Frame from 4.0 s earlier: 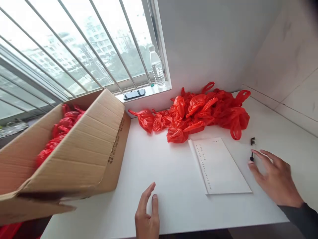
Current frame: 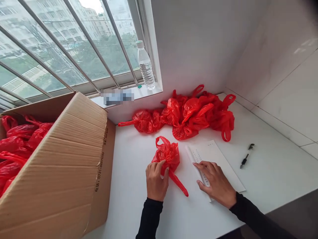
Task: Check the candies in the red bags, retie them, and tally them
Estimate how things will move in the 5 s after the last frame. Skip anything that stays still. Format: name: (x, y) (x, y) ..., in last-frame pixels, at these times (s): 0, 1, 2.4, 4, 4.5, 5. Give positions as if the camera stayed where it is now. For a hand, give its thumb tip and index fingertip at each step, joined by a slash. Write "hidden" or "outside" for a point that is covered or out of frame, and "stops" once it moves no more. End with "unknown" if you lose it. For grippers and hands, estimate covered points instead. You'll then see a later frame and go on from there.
small red candy bag: (167, 156) (171, 179) (175, 183) (171, 195) (173, 194) (173, 196)
left hand: (166, 167)/(167, 162) (153, 189)/(154, 177) (141, 205)/(142, 196) (139, 205)/(142, 214) (143, 204)/(145, 207) (141, 213)/(139, 196)
right hand: (200, 180)/(193, 164) (187, 178)/(183, 168) (202, 178)/(202, 178) unknown

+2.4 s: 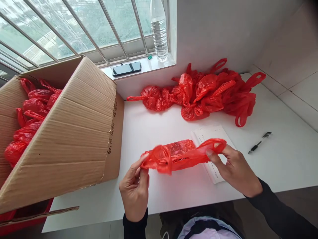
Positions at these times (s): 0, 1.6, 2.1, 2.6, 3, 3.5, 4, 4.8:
small red candy bag: (176, 156) (161, 184) (158, 188) (156, 191) (168, 189) hidden hidden hidden
left hand: (146, 166)/(146, 160) (144, 166)/(146, 173) (147, 165)/(149, 168) (146, 171)/(144, 159) (153, 181)/(151, 169) (128, 185)/(128, 168) (188, 225)/(199, 199) (194, 183)/(186, 164)

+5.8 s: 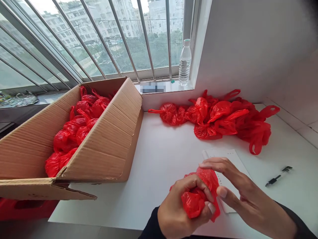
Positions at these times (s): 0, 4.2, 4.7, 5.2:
small red candy bag: (169, 114) (169, 114) (169, 114) (164, 126)
right hand: (214, 191)/(202, 176) (190, 166)/(186, 169) (191, 170)/(186, 175) unknown

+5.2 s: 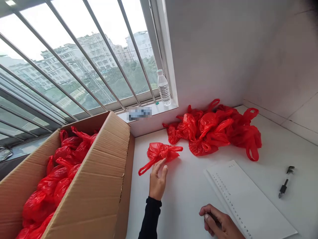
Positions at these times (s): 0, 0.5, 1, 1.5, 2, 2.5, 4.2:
small red candy bag: (160, 153) (187, 203) (196, 206) (195, 207) (197, 206) (196, 207) (187, 220)
left hand: (167, 165)/(167, 159) (184, 224)/(184, 205) (178, 212)/(180, 207) (171, 211)/(168, 197) (168, 212)/(169, 204) (181, 223)/(172, 223) (170, 219)/(170, 214)

